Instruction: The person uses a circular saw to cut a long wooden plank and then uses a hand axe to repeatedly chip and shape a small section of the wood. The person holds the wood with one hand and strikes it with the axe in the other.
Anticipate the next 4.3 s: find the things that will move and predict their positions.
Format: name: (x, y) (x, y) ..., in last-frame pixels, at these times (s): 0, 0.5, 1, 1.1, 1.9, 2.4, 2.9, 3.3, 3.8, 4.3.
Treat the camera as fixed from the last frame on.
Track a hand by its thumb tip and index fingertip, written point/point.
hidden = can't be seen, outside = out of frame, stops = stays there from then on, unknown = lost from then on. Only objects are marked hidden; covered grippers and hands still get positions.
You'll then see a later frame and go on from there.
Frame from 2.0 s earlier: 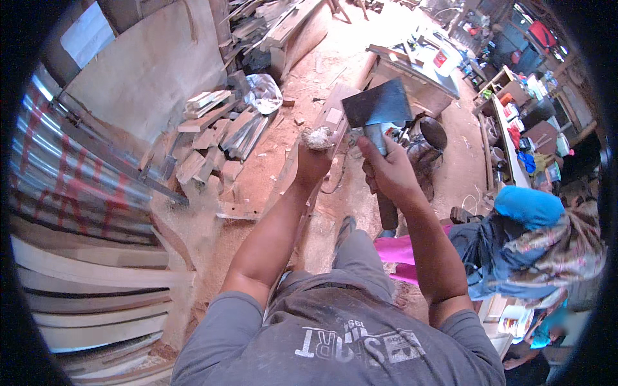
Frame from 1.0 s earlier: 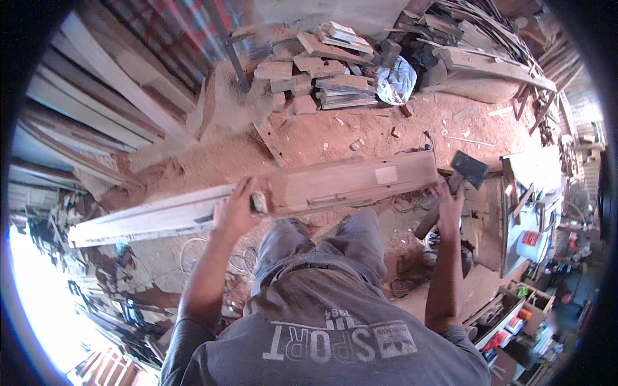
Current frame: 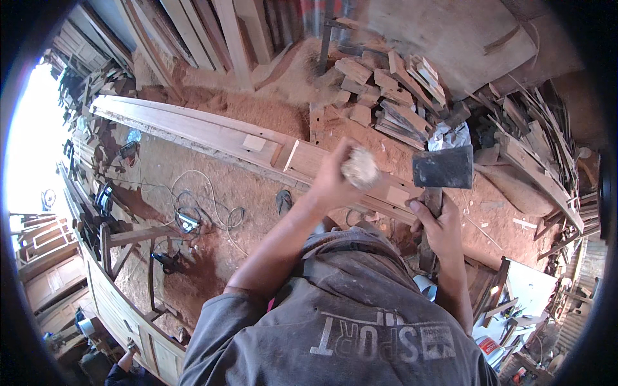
hand axe with wooden handle: (437, 181) (466, 210) (515, 190) (541, 178) (421, 174) (449, 189) (447, 211) (428, 215) (416, 209) (419, 190)
chisel with frayed wooden handle: (358, 170) (391, 205) (385, 183) (386, 182) (371, 185) (395, 199) (338, 130) (306, 134) (336, 142) (350, 147)
left hand: (377, 179)/(369, 161) (392, 215)/(394, 191) (386, 193)/(389, 172) (387, 191)/(387, 173) (376, 191)/(373, 177) (387, 201)/(387, 190) (355, 139)/(351, 122) (329, 138)/(323, 133) (363, 162)/(353, 146) (372, 167)/(366, 153)
right hand: (416, 203)/(421, 200) (441, 223)/(443, 222) (504, 199)/(491, 198) (535, 201)/(514, 180) (416, 194)/(423, 192) (432, 199)/(429, 210) (434, 220)/(427, 232) (417, 227)/(412, 237) (407, 224)/(405, 234) (411, 206)/(410, 218)

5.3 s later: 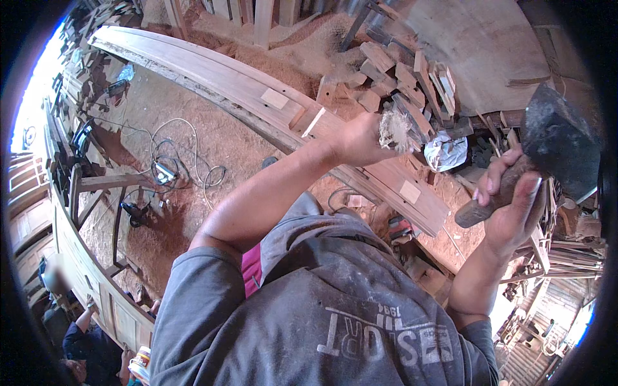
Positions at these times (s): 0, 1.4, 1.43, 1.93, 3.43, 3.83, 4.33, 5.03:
hand axe with wooden handle: (543, 154) (413, 141) (429, 136) (471, 176) (467, 158) (424, 135) (437, 147) (459, 190)
chisel with frayed wooden handle: (392, 132) (349, 137) (358, 151) (354, 112) (384, 138) (363, 137) (342, 124) (392, 133)
left hand: (409, 153)/(401, 138) (374, 162)/(375, 155) (371, 168)/(371, 163) (387, 131)/(371, 124) (391, 156)/(394, 146) (385, 148)/(390, 134) (361, 134)/(357, 130) (408, 161)/(398, 145)
right hand: (538, 180)/(508, 152) (410, 165)/(422, 154) (414, 164)/(425, 154) (464, 186)/(449, 199) (453, 175)/(446, 181) (418, 155)/(428, 156) (420, 170)/(424, 163) (451, 199)/(439, 214)

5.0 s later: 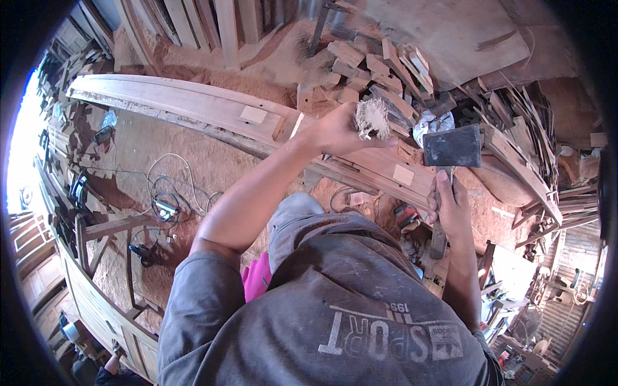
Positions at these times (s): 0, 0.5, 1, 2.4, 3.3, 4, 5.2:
hand axe with wooden handle: (448, 160) (446, 152) (487, 120) (464, 162) (458, 159) (454, 154) (495, 122)
chisel with frayed wooden handle: (370, 121) (370, 124) (372, 126) (401, 184) (389, 154) (391, 156) (369, 145)
left hand: (390, 144)/(379, 131) (393, 144)/(384, 133) (384, 143)/(382, 134) (395, 194)/(398, 172) (389, 161)/(391, 134) (390, 164)/(387, 144) (373, 155)/(369, 139)
right hand: (443, 171)/(434, 189) (442, 163)/(433, 182) (479, 131)/(457, 143) (457, 170)/(444, 186) (453, 166)/(441, 185) (449, 164)/(439, 182) (412, 151)/(415, 136)

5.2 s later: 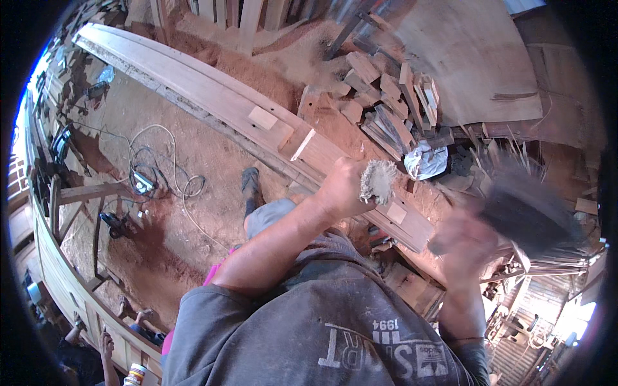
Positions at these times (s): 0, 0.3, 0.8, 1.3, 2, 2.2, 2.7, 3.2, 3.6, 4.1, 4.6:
hand axe with wooden handle: (510, 217) (466, 190) (439, 221) (441, 223) (457, 182) (390, 197) (445, 245) (434, 244) (434, 244) (449, 274) (515, 322)
chisel with frayed wooden handle: (377, 182) (356, 167) (401, 256) (382, 206) (346, 179) (338, 182) (377, 176) (408, 187) (443, 229) (457, 237) (451, 245)
long notched wooden plank: (286, 135) (286, 135) (286, 135) (286, 135) (286, 135) (286, 135) (342, 174) (293, 144) stops
left hand: (378, 193)/(379, 177) (366, 176)/(368, 166) (399, 266)/(416, 241) (384, 218)/(390, 190) (354, 187)/(359, 175) (363, 184)/(368, 175) (384, 195)/(391, 174) (416, 202)/(417, 192) (450, 251)/(448, 232) (461, 262)/(455, 247) (450, 269)/(447, 256)
right hand: (432, 222)/(434, 201) (415, 198)/(416, 188) (428, 233)/(420, 233) (431, 234)/(422, 245) (442, 204)/(432, 199) (396, 226)/(408, 206) (436, 253)/(430, 251) (420, 248)/(417, 245) (419, 252)/(417, 245) (435, 277)/(433, 271) (506, 319)/(503, 310)

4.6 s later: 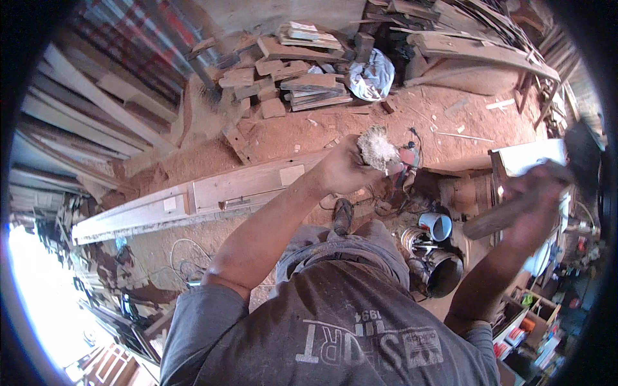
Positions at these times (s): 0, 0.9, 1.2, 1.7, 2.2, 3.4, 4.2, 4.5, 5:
hand axe with wooden handle: (565, 174) (581, 171) (430, 157) (429, 170) (423, 174) (328, 36) (383, 124) (394, 127) (400, 129)
chisel with frayed wooden handle: (376, 151) (370, 152) (367, 152) (402, 156) (269, 158) (278, 158) (208, 186) (150, 209) (149, 213)
long notched wooden plank: (208, 192) (208, 192) (208, 192) (208, 192) (208, 192) (208, 192) (236, 184) (186, 198) (181, 204)
left hand: (399, 177)/(389, 163) (389, 172)/(385, 158) (383, 170)/(380, 157) (402, 178)/(401, 161) (296, 145)/(292, 146) (298, 142)/(301, 148) (221, 209)/(209, 187) (156, 230)/(145, 193) (147, 228)/(146, 194)
right hand: (547, 179)/(531, 169) (531, 169)/(513, 170) (415, 190)/(410, 175) (415, 176)/(408, 184) (416, 184)/(413, 198) (211, 92)/(264, 50) (370, 149)/(378, 136) (368, 147)/(374, 135) (374, 151)/(383, 150)

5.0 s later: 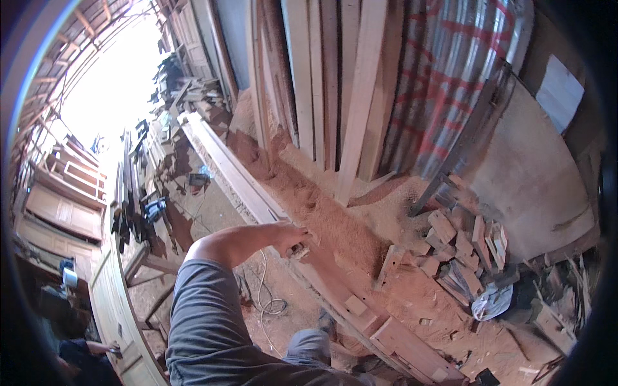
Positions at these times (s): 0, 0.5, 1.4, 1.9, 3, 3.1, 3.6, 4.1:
hand axe with wooden handle: (486, 378) (486, 381) (455, 371) (432, 357) (457, 356) (460, 364) (387, 347) (399, 338)
chisel with frayed wooden handle: (297, 251) (290, 258) (251, 226) (279, 289) (357, 326) (357, 320) (361, 334) (362, 339)
long notched wooden plank: (330, 280) (322, 281) (304, 279) (307, 274) (315, 287) stops
left hand: (282, 257)/(312, 235) (277, 265)/(305, 243) (249, 236)/(267, 214) (300, 301)/(302, 284) (376, 318)/(373, 330) (376, 314)/(374, 325) (380, 328)/(379, 328) (381, 334)/(377, 336)
right hand: (466, 379)/(467, 379) (469, 377)/(468, 380) (443, 365)/(450, 363) (417, 354)/(421, 354) (437, 382)/(445, 368) outside/(451, 369) (398, 363)/(409, 338) (410, 359)/(429, 334)

